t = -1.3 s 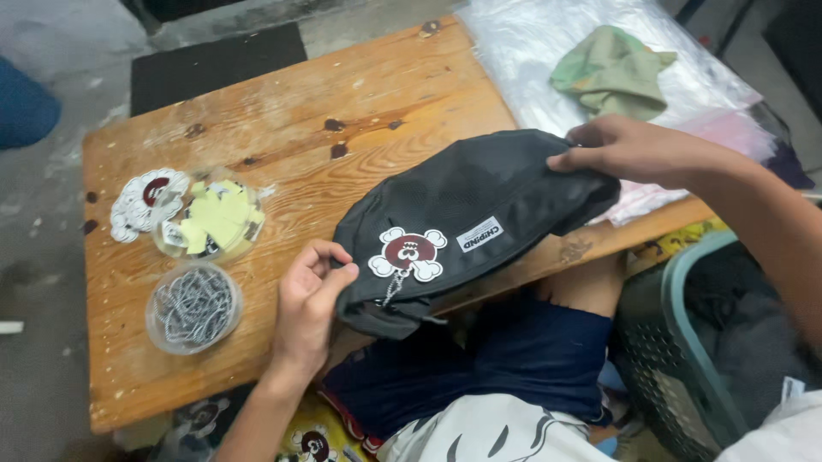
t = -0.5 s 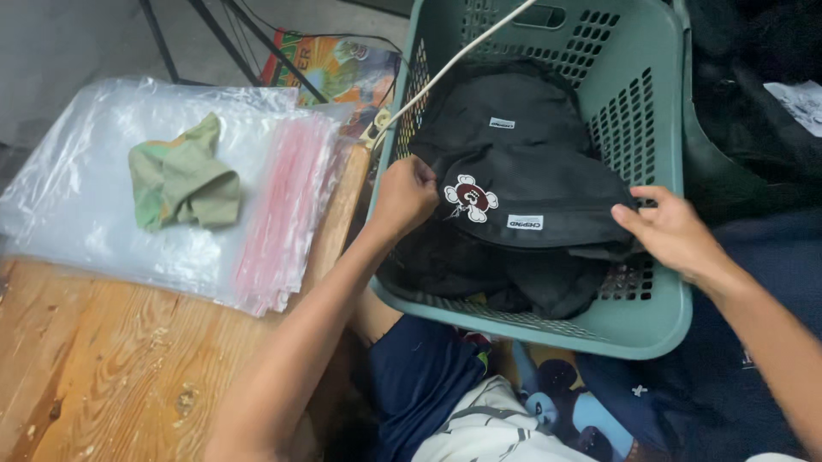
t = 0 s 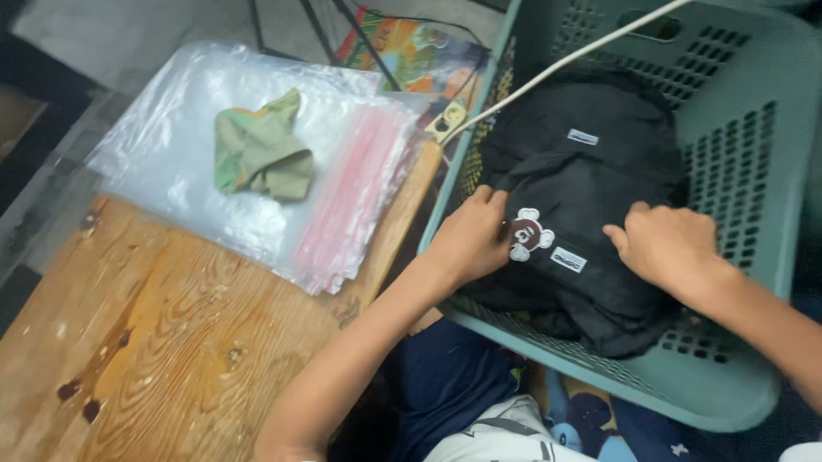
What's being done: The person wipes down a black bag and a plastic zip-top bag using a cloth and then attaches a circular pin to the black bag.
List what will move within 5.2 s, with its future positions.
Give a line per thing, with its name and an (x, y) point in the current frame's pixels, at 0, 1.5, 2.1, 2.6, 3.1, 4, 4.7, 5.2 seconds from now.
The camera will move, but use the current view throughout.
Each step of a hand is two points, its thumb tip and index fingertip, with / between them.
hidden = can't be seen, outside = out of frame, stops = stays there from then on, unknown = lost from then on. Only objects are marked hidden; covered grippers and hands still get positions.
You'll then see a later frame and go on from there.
black waist bag with skull tag: (578, 244) (443, 292) stops
green cloth: (263, 151) (159, 320) (107, 448) outside (27, 406) (110, 312) (166, 376) (222, 326)
clear zip-top bag: hidden (157, 354) (144, 422) (135, 423) (146, 414) (167, 400) (160, 407) (141, 425)
left hand: (514, 226)/(499, 221) (199, 422)/(192, 422) outside outside/(92, 455) outside outside/(125, 453) outside/(127, 452) outside/(125, 453)
right hand: (610, 228)/(647, 225) (197, 309)/(142, 303) (141, 456)/(112, 454) outside (69, 406)/(20, 401) (161, 327)/(108, 311) (219, 387)/(154, 387) (267, 341)/(217, 323)

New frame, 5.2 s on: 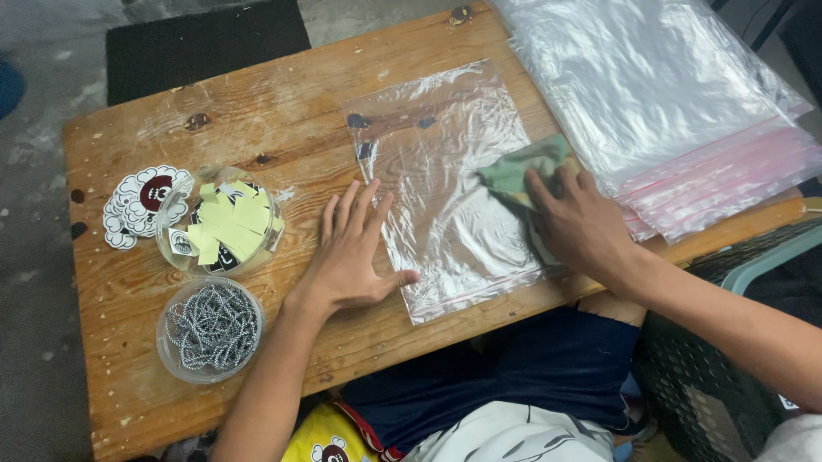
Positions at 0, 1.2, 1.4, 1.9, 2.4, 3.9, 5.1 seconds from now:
green cloth: (527, 177) (348, 96) (337, 142) (491, 79) (506, 261) (391, 237) (490, 281)
clear zip-top bag: (444, 190) (459, 187) (466, 186) (462, 195) (457, 192) (453, 188) (454, 198)
left hand: (430, 283)/(391, 197) (425, 305)/(377, 184) (426, 303)/(382, 184) (423, 302)/(405, 197) (424, 311)/(403, 201) (415, 326)/(382, 193) (403, 251)/(397, 200)
right hand: (540, 219)/(526, 172) (352, 119)/(345, 90) (366, 185)/(332, 140) (493, 112)/(496, 76) (525, 289)/(492, 254) (404, 266)/(374, 240) (521, 304)/(479, 279)

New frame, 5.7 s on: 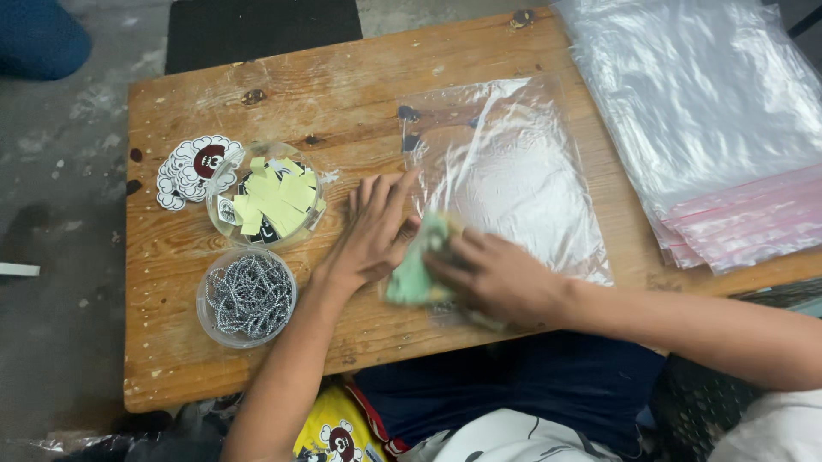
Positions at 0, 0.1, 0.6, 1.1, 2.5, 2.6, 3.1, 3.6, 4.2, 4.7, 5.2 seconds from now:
green cloth: (424, 267) (421, 311) (429, 77) (542, 330) (748, 112) (733, 118) (744, 143) (479, 199) (437, 286) (395, 102) (510, 48)
clear zip-top bag: (503, 198) (504, 197) (504, 198) (503, 198) (489, 195) (499, 195) (508, 190) (503, 195) (489, 183) (496, 188) (497, 193)
left hand: (421, 219)/(419, 168) (427, 235)/(422, 171) (442, 260)/(441, 191) (445, 269)/(464, 219) (414, 121)/(395, 82) (493, 182)/(494, 171) (551, 245)/(552, 243) (404, 187)/(418, 171) (441, 247)/(416, 156) (453, 277)/(408, 160) (448, 286)/(437, 191)
right hand: (455, 295)/(421, 270) (448, 326)/(412, 306) (431, 100)/(429, 71) (578, 339)/(531, 313) (753, 124)/(771, 146) (747, 127)/(753, 142) (760, 146)/(777, 182) (515, 214)/(475, 175) (450, 306)/(422, 279) (404, 145)/(392, 104) (515, 80)/(508, 47)

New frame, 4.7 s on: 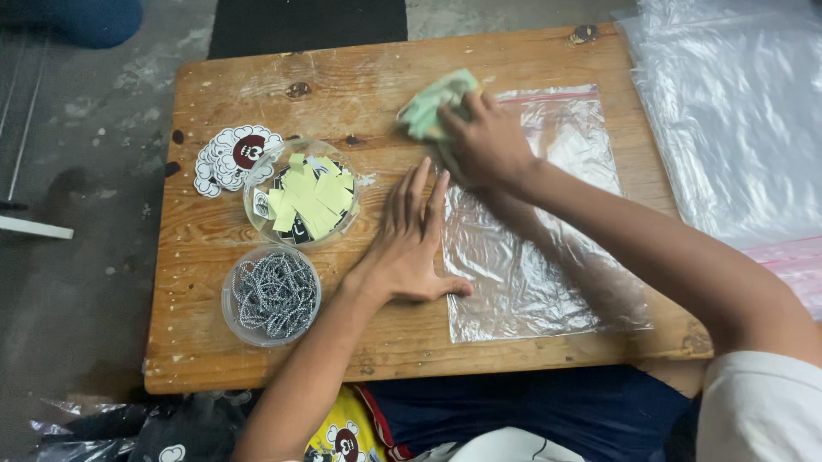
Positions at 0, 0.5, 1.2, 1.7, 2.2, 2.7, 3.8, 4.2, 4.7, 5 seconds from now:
green cloth: (439, 109) (563, 65) (579, 108) (577, 285) (476, 327) (460, 285) (565, 129) (567, 352) (776, 147) (781, 150)
clear zip-top bag: (537, 213) (537, 218) (537, 223) (523, 220) (538, 212) (536, 216) (534, 223) (529, 217) (548, 218) (589, 248)
left hand: (479, 298)/(449, 173) (473, 307)/(473, 207) (475, 300)/(477, 206) (474, 300)/(477, 210) (470, 264)/(477, 212) (465, 264)/(467, 186) (479, 291)/(466, 203) (478, 289)/(470, 200) (498, 272)/(498, 268) (529, 235)/(534, 236)
right hand: (442, 154)/(436, 111) (566, 99)/(565, 64) (572, 135)/(589, 108) (605, 317)/(575, 273) (504, 355)/(479, 324) (466, 322)/(438, 294) (576, 166)/(568, 123) (620, 371)/(588, 343) (817, 190)/outside (671, 301)/(650, 213)

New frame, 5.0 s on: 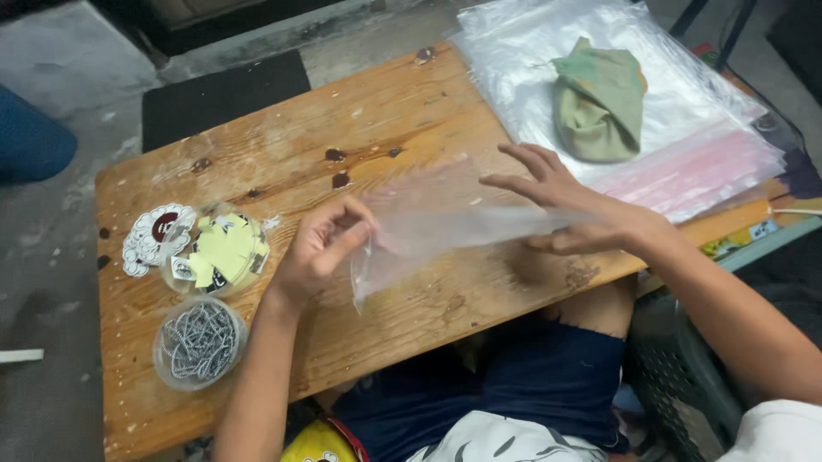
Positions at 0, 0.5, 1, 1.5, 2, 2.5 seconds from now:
black waist bag with skull tag: (752, 342) (752, 342) (752, 342) (752, 342) (818, 372) outside
clear zip-top bag: (443, 225) (419, 196) (406, 197) (403, 195) (414, 191) (414, 191)
left hand: (372, 227)/(378, 227) (329, 240)/(327, 230) (416, 288)/(410, 286) (376, 292)/(377, 274) (460, 313)/(424, 277) (755, 349)/(747, 337)
right hand: (525, 247)/(481, 182) (481, 209)/(484, 209) (469, 255)/(473, 217) (506, 231)/(493, 213) (538, 281)/(538, 250) outside

